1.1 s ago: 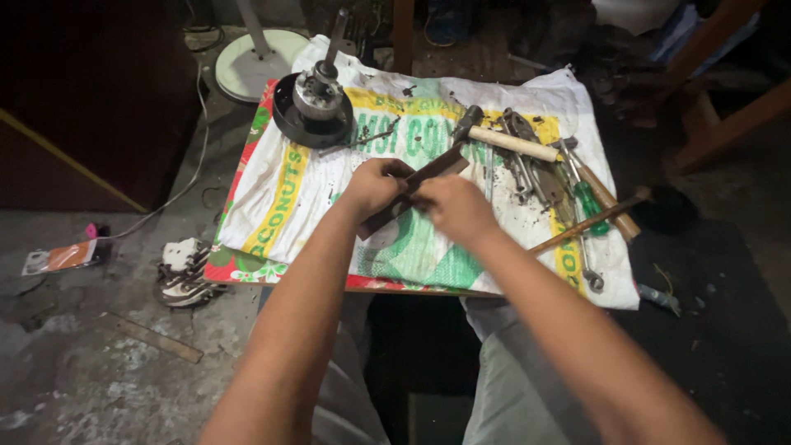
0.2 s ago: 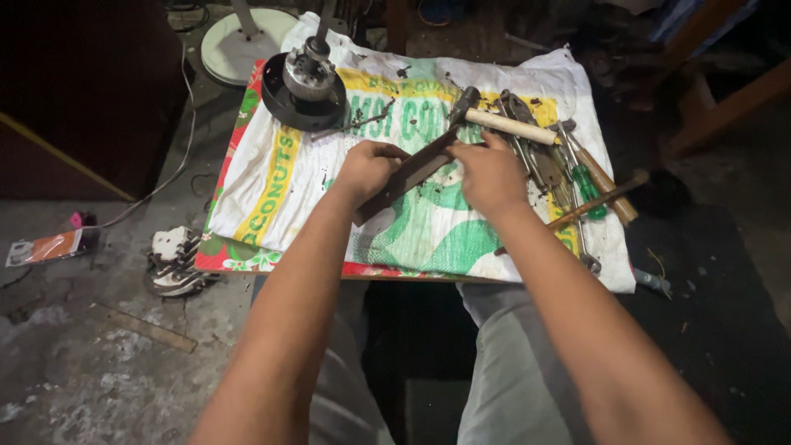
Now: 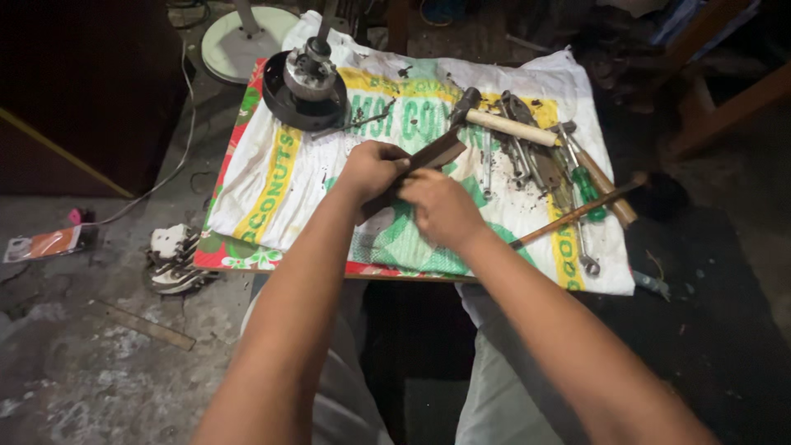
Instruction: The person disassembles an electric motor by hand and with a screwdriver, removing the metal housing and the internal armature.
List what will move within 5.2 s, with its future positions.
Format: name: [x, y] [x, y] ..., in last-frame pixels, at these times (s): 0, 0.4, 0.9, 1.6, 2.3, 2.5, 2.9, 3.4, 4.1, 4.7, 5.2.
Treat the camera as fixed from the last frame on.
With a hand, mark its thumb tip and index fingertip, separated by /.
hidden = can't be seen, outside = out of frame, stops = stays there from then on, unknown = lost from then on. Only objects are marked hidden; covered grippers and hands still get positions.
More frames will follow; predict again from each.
right hand: [424, 203]/[401, 190] [456, 156]/[443, 149] [455, 154]/[448, 148] [433, 176]/[429, 166] [428, 189]/[426, 174] [420, 190]/[420, 179] [434, 158]/[440, 154] [436, 167]/[425, 163] [463, 154]/[461, 146] [421, 167]/[422, 161] [399, 206]/[398, 192]

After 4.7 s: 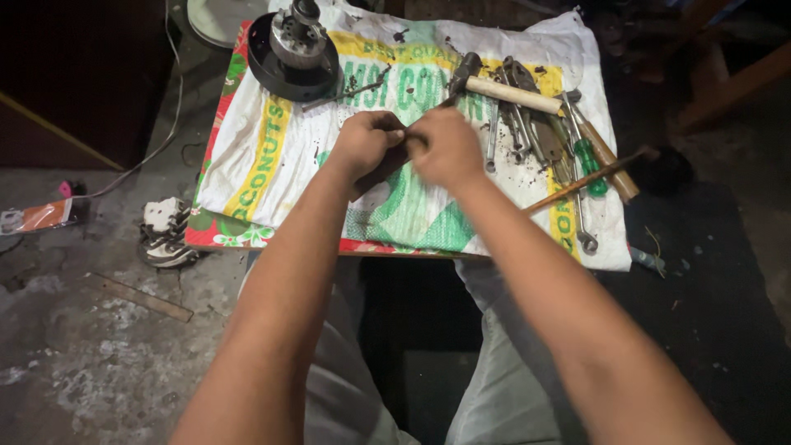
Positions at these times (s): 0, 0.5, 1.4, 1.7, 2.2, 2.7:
left hand: [399, 137]/[402, 135] [396, 133]/[400, 132] [395, 131]/[402, 130] [402, 134]/[401, 131] [401, 152]/[403, 133] [403, 153]/[403, 133]
right hand: [415, 143]/[416, 137] [391, 183]/[391, 168] [392, 190]/[385, 181] [445, 124]/[442, 113] [439, 128]/[440, 126] [436, 133]/[438, 122]

